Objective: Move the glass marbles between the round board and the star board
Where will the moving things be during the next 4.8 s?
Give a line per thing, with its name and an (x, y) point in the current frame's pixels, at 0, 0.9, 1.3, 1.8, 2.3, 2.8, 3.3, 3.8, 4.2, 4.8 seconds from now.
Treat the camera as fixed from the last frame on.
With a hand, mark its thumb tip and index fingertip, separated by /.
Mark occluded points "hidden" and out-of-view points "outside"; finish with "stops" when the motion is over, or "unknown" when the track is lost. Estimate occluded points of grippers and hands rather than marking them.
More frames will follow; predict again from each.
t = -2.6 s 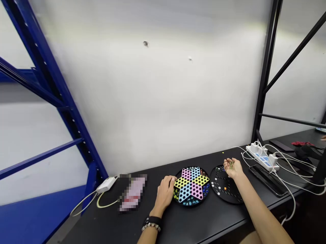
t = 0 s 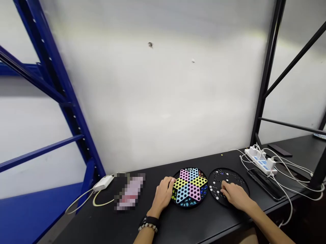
round black board lid with printed face: (229, 187) (229, 187) (229, 187) (229, 187) (229, 187) (229, 187) (230, 189) (216, 172) (188, 188) (191, 188)
left hand: (173, 179)/(176, 183) (160, 177)/(166, 180) (162, 178)/(168, 180) (165, 178)/(170, 180) (169, 179)/(172, 180) (175, 186)/(178, 179) (176, 184)/(179, 178) (169, 177)/(175, 175) (174, 186)/(173, 176) (179, 190)/(177, 176)
right hand: (223, 188)/(224, 191) (174, 159)/(179, 167) (167, 174)/(171, 179) (170, 178)/(172, 176) (170, 184)/(172, 173) (182, 180)/(183, 169) (229, 209)/(227, 205) (233, 158)/(231, 162) (197, 168)/(198, 169) (201, 174)/(202, 173)

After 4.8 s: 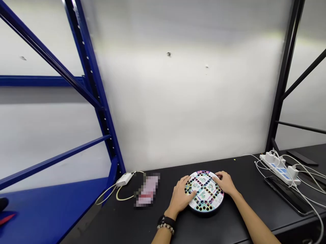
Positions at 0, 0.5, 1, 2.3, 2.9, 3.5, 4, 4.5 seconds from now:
round black board lid with printed face: (204, 190) (205, 191) (206, 192) (212, 190) (240, 175) stops
left hand: (193, 191)/(191, 178) (188, 184)/(189, 179) (193, 189)/(192, 178) (189, 180)/(190, 174) (191, 185)/(193, 181) (192, 186)/(194, 183) stops
right hand: (214, 177)/(215, 176) (212, 176)/(211, 174) (209, 185)/(211, 173) (220, 171)/(217, 170) (230, 181)/(225, 177) (212, 178)/(215, 178) (214, 177)/(215, 181) (215, 178)/(216, 183)

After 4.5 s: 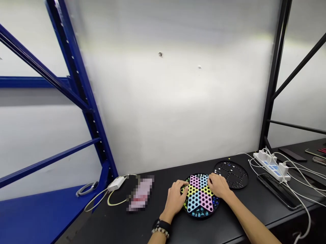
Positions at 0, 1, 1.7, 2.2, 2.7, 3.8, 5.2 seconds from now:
multicolored star checkers board: (200, 195) (200, 195) (196, 188) (194, 184) stops
left hand: (186, 187)/(189, 186) (186, 187)/(189, 186) (186, 187)/(185, 180) (183, 186)/(182, 185) (183, 186)/(183, 188) (182, 185)/(183, 187) (183, 187)/(180, 186)
right hand: (209, 178)/(211, 183) (221, 167)/(221, 175) (212, 178)/(214, 185) (206, 181)/(207, 176) (207, 176)/(208, 177) (213, 170)/(212, 179) (208, 183)/(207, 178)

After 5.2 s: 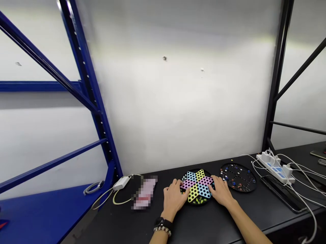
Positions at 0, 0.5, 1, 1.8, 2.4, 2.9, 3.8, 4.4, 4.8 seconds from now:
left hand: (187, 187)/(184, 187) (186, 188)/(186, 191) (187, 189)/(188, 191) (187, 188)/(188, 191) (186, 189)/(187, 192) (186, 189)/(187, 192) (187, 186)/(185, 179) (189, 181)/(188, 182) (187, 183)/(187, 185)
right hand: (211, 184)/(210, 179) (212, 179)/(214, 179) (213, 179)/(213, 181) (213, 180)/(215, 185) (228, 167)/(226, 174) (214, 178)/(216, 183) (206, 183)/(206, 178) (205, 188)/(205, 183) (206, 188)/(205, 184)

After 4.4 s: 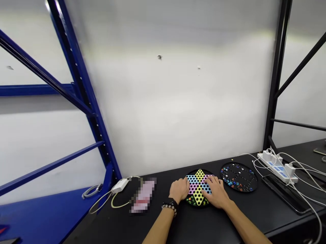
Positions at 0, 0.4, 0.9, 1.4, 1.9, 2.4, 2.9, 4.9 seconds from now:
handful of glass marbles: hidden hidden (204, 178) (206, 189) (209, 204) (213, 222) hidden hidden
left hand: (188, 182)/(187, 183) (186, 184)/(186, 186) (205, 173)/(204, 180) (209, 178)/(210, 179) (196, 234)/(198, 220) (204, 220)/(206, 223) (199, 206)/(198, 194) (188, 187)/(186, 190)
right hand: (204, 190)/(204, 184) (205, 189)/(204, 185) (208, 172)/(200, 180) (212, 169)/(209, 180) (217, 179)/(224, 191) (212, 199)/(211, 217) (229, 165)/(235, 178) (205, 209)/(202, 198)

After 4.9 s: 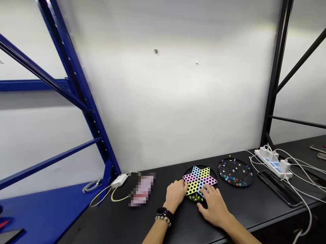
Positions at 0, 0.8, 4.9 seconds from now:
left hand: (185, 183)/(184, 186) (210, 187)/(209, 175) (230, 169)/(227, 172)
right hand: (201, 203)/(199, 193) (221, 164)/(220, 173) (268, 201)/(266, 200)

